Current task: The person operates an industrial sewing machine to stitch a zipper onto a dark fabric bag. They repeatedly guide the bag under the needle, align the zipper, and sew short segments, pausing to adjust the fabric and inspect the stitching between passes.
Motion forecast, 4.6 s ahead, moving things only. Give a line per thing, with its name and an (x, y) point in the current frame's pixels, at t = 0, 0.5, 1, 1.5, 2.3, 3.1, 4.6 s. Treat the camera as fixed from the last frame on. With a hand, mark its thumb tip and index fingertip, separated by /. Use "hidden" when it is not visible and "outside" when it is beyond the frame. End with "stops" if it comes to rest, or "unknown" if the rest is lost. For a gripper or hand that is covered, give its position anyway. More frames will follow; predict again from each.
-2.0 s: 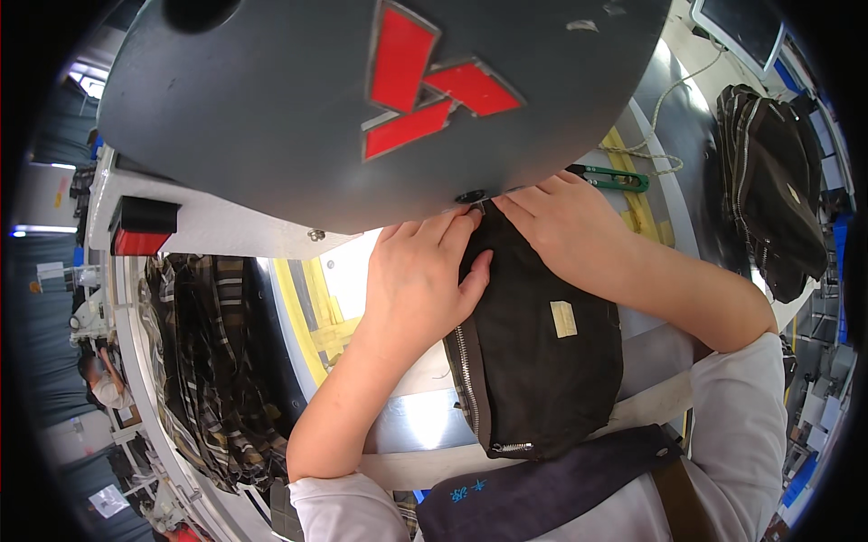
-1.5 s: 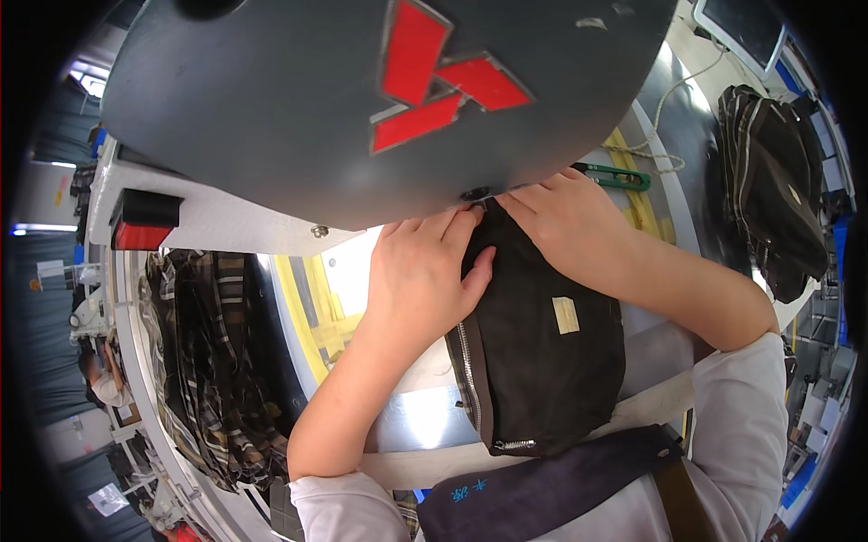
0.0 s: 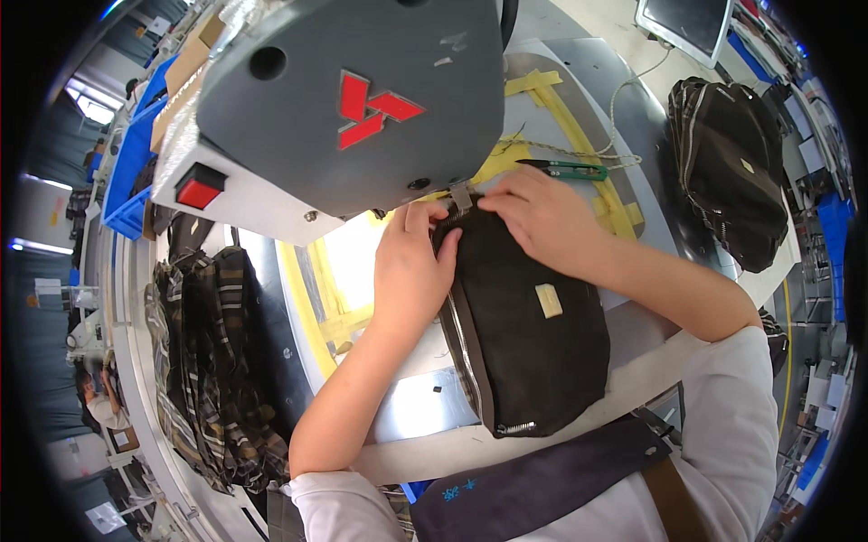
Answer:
dark fabric zipper bag: (526, 325) (524, 377) (522, 375) (517, 375) (503, 374) (486, 376) (488, 373)
green thread snips: (566, 169) (566, 169) (521, 225) (475, 256) (538, 195) stops
left hand: (454, 237)/(439, 220) (478, 325)/(471, 311) (470, 324)/(471, 311) (467, 331)/(469, 317) (456, 301)/(445, 289) (450, 304)/(444, 292) (456, 296)/(446, 279)
right hand: (508, 224)/(492, 210) (549, 238)/(539, 220) (540, 226)/(535, 210) (492, 262)/(499, 241) (468, 284)/(478, 283) (464, 282)/(472, 290) (470, 282)/(474, 278)

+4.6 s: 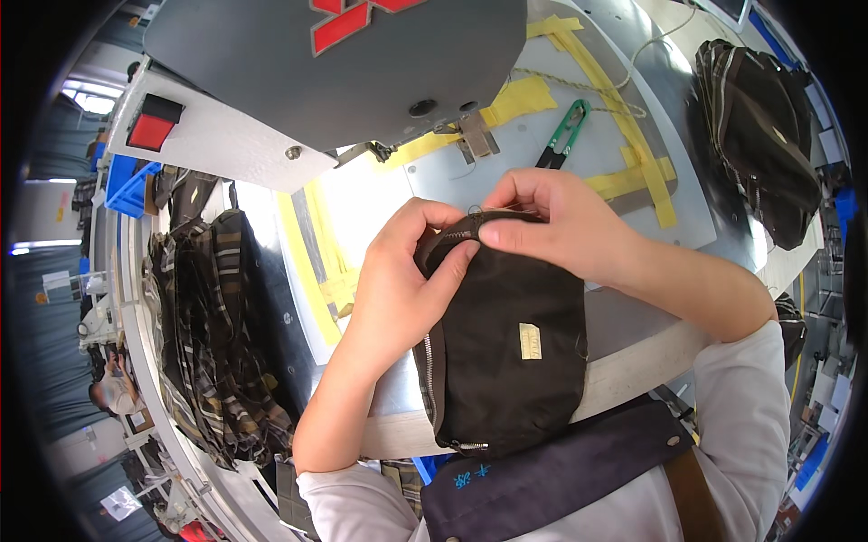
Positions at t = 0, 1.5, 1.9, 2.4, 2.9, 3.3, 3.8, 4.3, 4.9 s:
dark fabric zipper bag: (506, 339) (507, 356) (509, 359) (505, 341) (509, 342) (454, 326) (442, 344) (543, 315) (769, 123)
left hand: (470, 251)/(459, 231) (469, 282)/(467, 264) (458, 292)/(469, 260) (469, 259)/(462, 246) (478, 265)/(470, 257) (432, 237)/(424, 220) (430, 259)/(423, 245) (441, 243)/(413, 189) (462, 301)/(466, 264)
right hand: (486, 233)/(491, 230) (509, 294)/(515, 289) (513, 292)/(517, 289) (486, 237)/(489, 235) (487, 227)/(486, 240) (485, 208)/(483, 222) (477, 235)/(484, 247) (590, 283)/(570, 248) (799, 121)/(798, 120)

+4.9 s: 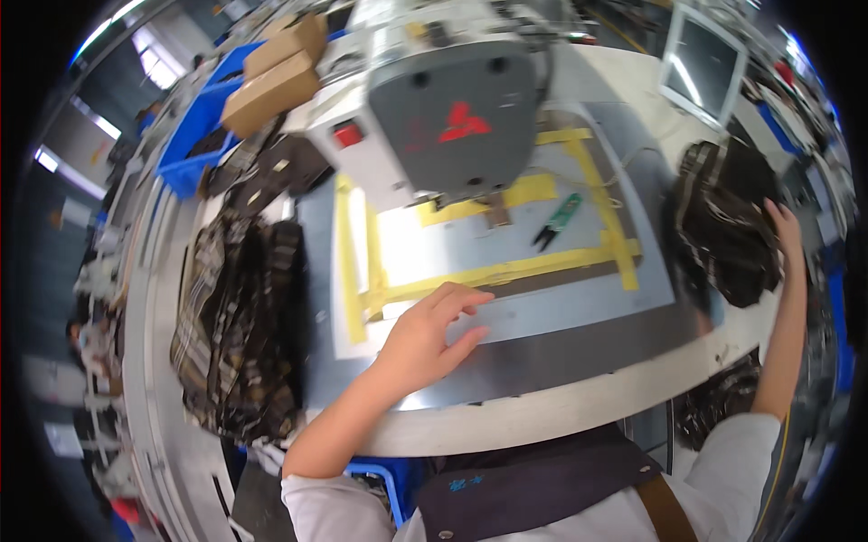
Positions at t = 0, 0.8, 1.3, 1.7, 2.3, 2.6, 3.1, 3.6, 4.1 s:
dark fabric zipper bag: hidden (136, 333) (461, 332) (493, 311) (514, 362) (506, 353) (504, 342) (475, 356) (479, 350)
left hand: (468, 324)/(476, 296) (116, 374)/(117, 362) (371, 309)/(377, 306) (428, 273)/(436, 274) (493, 290)/(480, 270) (472, 271)/(465, 260) (465, 260)/(460, 250) (479, 272)/(473, 261) (477, 280)/(480, 272)
right hand: (770, 200)/(772, 200) (701, 226)/(702, 209) (573, 239)/(560, 228) (525, 262)/(523, 272) (501, 282)/(510, 293) (510, 282)/(512, 292) (509, 249)/(501, 250) (501, 269)/(498, 267) (504, 267)/(503, 260)

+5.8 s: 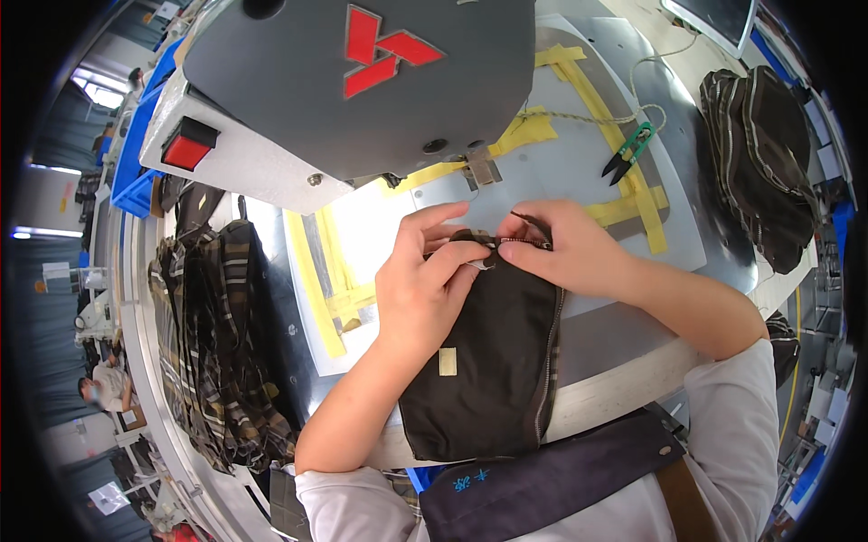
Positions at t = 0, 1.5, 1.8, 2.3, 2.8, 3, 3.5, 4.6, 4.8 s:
right hand: (499, 247)/(503, 243) (505, 249)/(511, 244) (510, 233)/(510, 226) (510, 257)/(512, 249) (505, 250)/(504, 247) (508, 252)/(507, 247) (503, 251)/(504, 245) (504, 253)/(510, 246) (507, 248)/(516, 246)

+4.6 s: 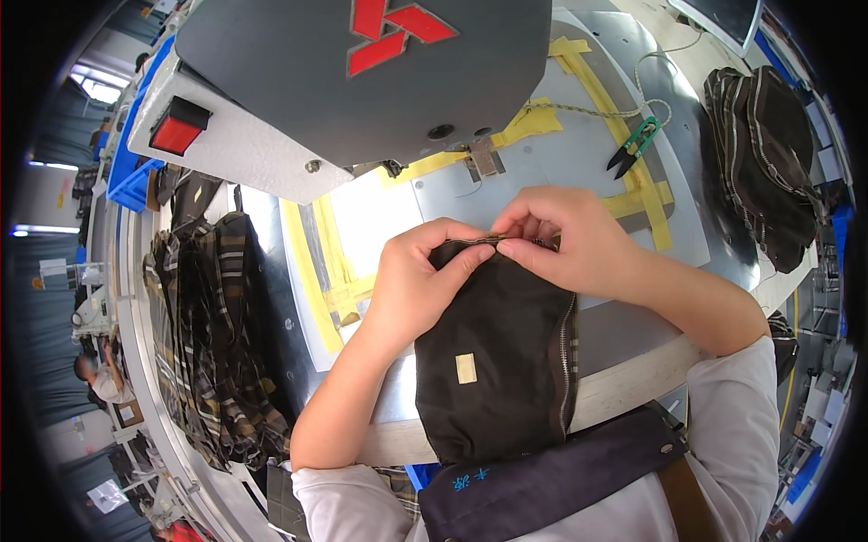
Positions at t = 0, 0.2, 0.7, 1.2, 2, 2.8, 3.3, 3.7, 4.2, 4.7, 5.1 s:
dark fabric zipper bag: (498, 352) (497, 349) (493, 345) (495, 345) (498, 351) (495, 347) (496, 348) (497, 349) (497, 350) (499, 347) (509, 326)
left hand: (484, 250)/(480, 240) (482, 249)/(478, 239) (473, 238)/(468, 232) (479, 243)/(470, 230) (484, 250)/(477, 238) (474, 239)/(471, 232) (477, 239)/(469, 231) (479, 242)/(471, 234) (481, 241)/(472, 232) (480, 235)/(470, 229) (474, 207)/(462, 205)
right hand: (506, 247)/(512, 240) (509, 241)/(518, 240) (506, 244)/(516, 242) (508, 235)/(513, 229) (506, 243)/(510, 235) (502, 245)/(511, 238) (505, 246)/(505, 232) (503, 250)/(504, 239) (504, 247)/(508, 233) (506, 233)/(510, 225) (509, 201)/(516, 194)

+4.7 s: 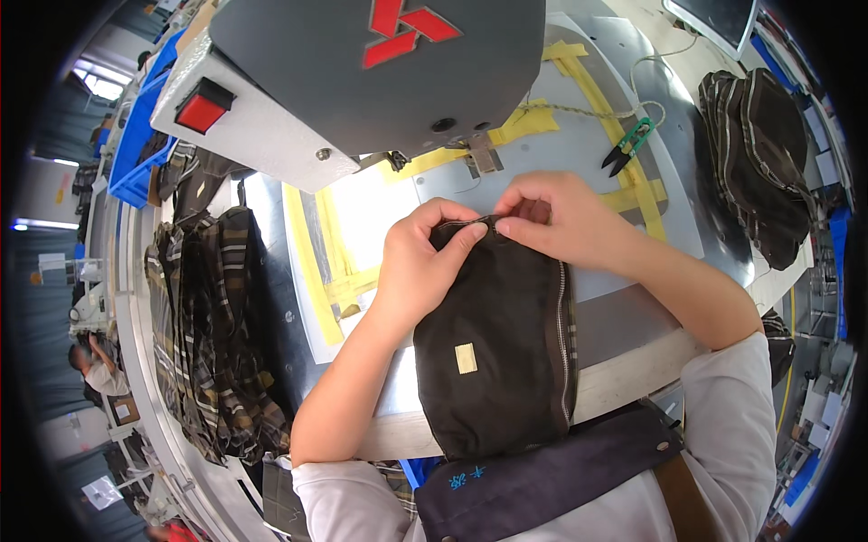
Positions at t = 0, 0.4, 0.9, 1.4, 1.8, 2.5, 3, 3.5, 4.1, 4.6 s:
dark fabric zipper bag: (496, 339) (507, 319) (522, 294) (526, 284) (524, 286) (519, 285) (521, 288) (520, 285) (517, 285) (512, 285)
left hand: (478, 229)/(469, 224) (472, 203)/(461, 201) (468, 177)/(453, 177) (470, 166)/(455, 160) (471, 166)/(460, 160) (461, 161)/(449, 152) (477, 213)/(471, 180) (479, 221)/(475, 181) stops
right hand: (503, 227)/(508, 220) (507, 197)/(513, 191) (502, 161)/(504, 153) (508, 154)/(505, 148) (511, 165)/(498, 165) (505, 181)/(488, 170) (503, 172)/(496, 161) (503, 161)/(510, 153) stops

